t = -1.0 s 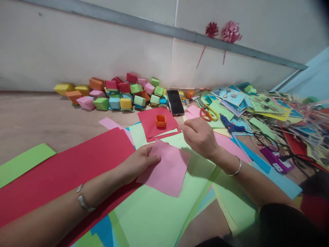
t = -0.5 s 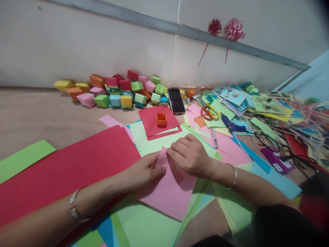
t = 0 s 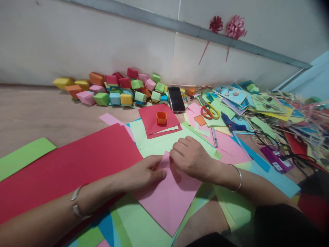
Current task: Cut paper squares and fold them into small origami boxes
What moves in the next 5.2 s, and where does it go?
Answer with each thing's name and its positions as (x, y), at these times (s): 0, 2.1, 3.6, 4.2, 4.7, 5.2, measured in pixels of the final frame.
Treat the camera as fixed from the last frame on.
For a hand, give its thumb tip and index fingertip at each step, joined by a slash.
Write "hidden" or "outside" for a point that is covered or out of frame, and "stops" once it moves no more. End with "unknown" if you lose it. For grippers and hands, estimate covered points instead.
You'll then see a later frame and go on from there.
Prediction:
pink paper square: (170, 192) (153, 214) (154, 147) (156, 150) (157, 149) (157, 145)
left hand: (171, 175)/(165, 174) (161, 215)/(151, 226) (155, 143)/(160, 134) (158, 138)/(156, 135) (159, 138)/(156, 136) unknown
right hand: (175, 150)/(177, 159) (211, 138)/(204, 137) (168, 145)/(173, 146) (170, 153)/(173, 150) (170, 146)/(173, 145) (170, 141)/(178, 146)

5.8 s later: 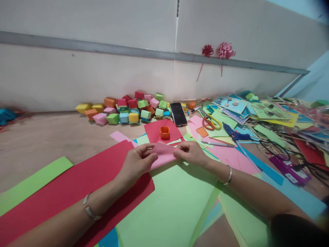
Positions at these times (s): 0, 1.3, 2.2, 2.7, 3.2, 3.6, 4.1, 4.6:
pink paper square: (163, 156) (160, 151) (168, 156) (171, 158) (172, 151) (175, 149) (174, 150) (175, 158)
left hand: (162, 154)/(159, 147) (153, 146)/(152, 147) (157, 155)/(161, 157) (164, 161)/(165, 160) (161, 157)/(158, 160) (157, 154)/(158, 160) (161, 157)/(161, 157) (163, 161)/(163, 163)
right hand: (174, 152)/(177, 156) (177, 145)/(182, 140) (168, 160)/(169, 147) (175, 149)/(174, 153) (184, 142)/(182, 145) (187, 138)/(184, 139) (185, 140)/(182, 142) (181, 144)/(182, 147)

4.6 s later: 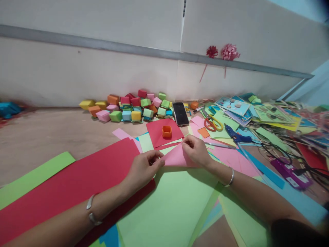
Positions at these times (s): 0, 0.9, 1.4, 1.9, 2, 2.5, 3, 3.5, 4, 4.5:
pink paper square: (176, 157) (176, 160) (185, 161) (186, 161) (186, 160) (188, 160) (184, 158) (182, 156) (178, 157) (175, 157)
left hand: (165, 160)/(164, 162) (162, 165)/(162, 170) (169, 160)/(175, 158) (178, 165)/(184, 168) (178, 165)/(184, 169) (182, 167)/(184, 169) (188, 174)/(195, 168) (188, 171)/(193, 166) (198, 185)/(199, 169) (194, 185)/(190, 168)
right hand: (183, 144)/(184, 147) (180, 149)/(179, 151) (179, 149)/(180, 149) (179, 150)/(180, 150) (179, 149)/(180, 149) (179, 149)/(180, 150) (179, 149)/(180, 149) (178, 149)/(180, 150) stops

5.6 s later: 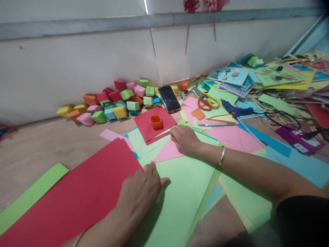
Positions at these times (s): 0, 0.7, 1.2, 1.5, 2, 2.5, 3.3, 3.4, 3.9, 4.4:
pink paper square: (169, 152) (163, 155) (165, 144) (154, 136) (149, 137) (157, 134) (141, 137) (142, 137) (158, 152) (156, 154)
left hand: (162, 177)/(152, 170) (141, 134)/(149, 132) (153, 145)/(147, 142) (144, 139)/(137, 137) (156, 145)/(151, 148) (125, 127)/(121, 136) (151, 142)/(151, 152) (147, 139)/(146, 150) (147, 142)/(144, 157) (149, 141)/(149, 148)
right hand: (173, 136)/(172, 137) (172, 131)/(172, 131) (175, 124)/(166, 125) (166, 147)/(170, 146) (163, 149)/(169, 148) (168, 146)/(173, 144) (158, 154)/(166, 157) (160, 155)/(167, 157) (164, 139)/(165, 141) (166, 143)/(164, 145)

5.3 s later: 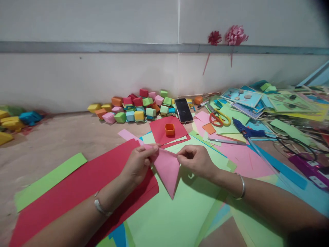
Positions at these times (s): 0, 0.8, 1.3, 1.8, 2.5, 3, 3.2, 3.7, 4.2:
pink paper square: (167, 167) (159, 162) (159, 162) (159, 162) (156, 159) (135, 148) (119, 144) (127, 148) (130, 147)
orange and yellow scissors: (218, 119) (218, 119) (218, 119) (218, 119) (222, 113) (203, 131) (184, 149) (185, 154) (184, 153)
right hand: (180, 157)/(178, 161) (175, 154)/(173, 159) (281, 130)/(270, 128) (236, 128)/(231, 129) (222, 117)/(222, 113) (192, 147)/(186, 131) (173, 158)/(165, 133) (172, 164)/(174, 159) (173, 164)/(179, 158)

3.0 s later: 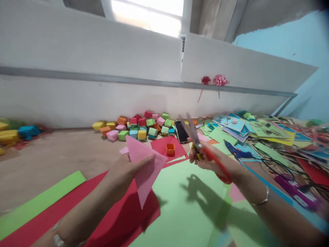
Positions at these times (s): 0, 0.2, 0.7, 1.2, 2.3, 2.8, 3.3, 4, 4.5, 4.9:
pink paper square: (146, 165) (135, 161) (138, 165) (140, 165) (140, 165) (141, 165) (141, 166) (145, 172) stops
orange and yellow scissors: (203, 151) (188, 167) (189, 170) (187, 170) (187, 170) (187, 170) (186, 171) (186, 176) stops
left hand: (157, 155)/(152, 159) (148, 148)/(143, 151) (151, 152)/(147, 156) (153, 153)/(150, 155) (153, 154)/(150, 154) (153, 153)/(149, 154) (153, 153)/(149, 155) (158, 157)/(155, 159) (158, 156)/(157, 157) (157, 156)/(157, 156)
right hand: (194, 165)/(188, 151) (178, 175)/(170, 152) (178, 180)/(178, 176) (178, 181)/(181, 176) (178, 186)/(175, 173) (177, 184)/(175, 173) (179, 178)/(178, 177) (180, 177)/(177, 176) (179, 177)/(178, 178) (180, 178)/(180, 179)

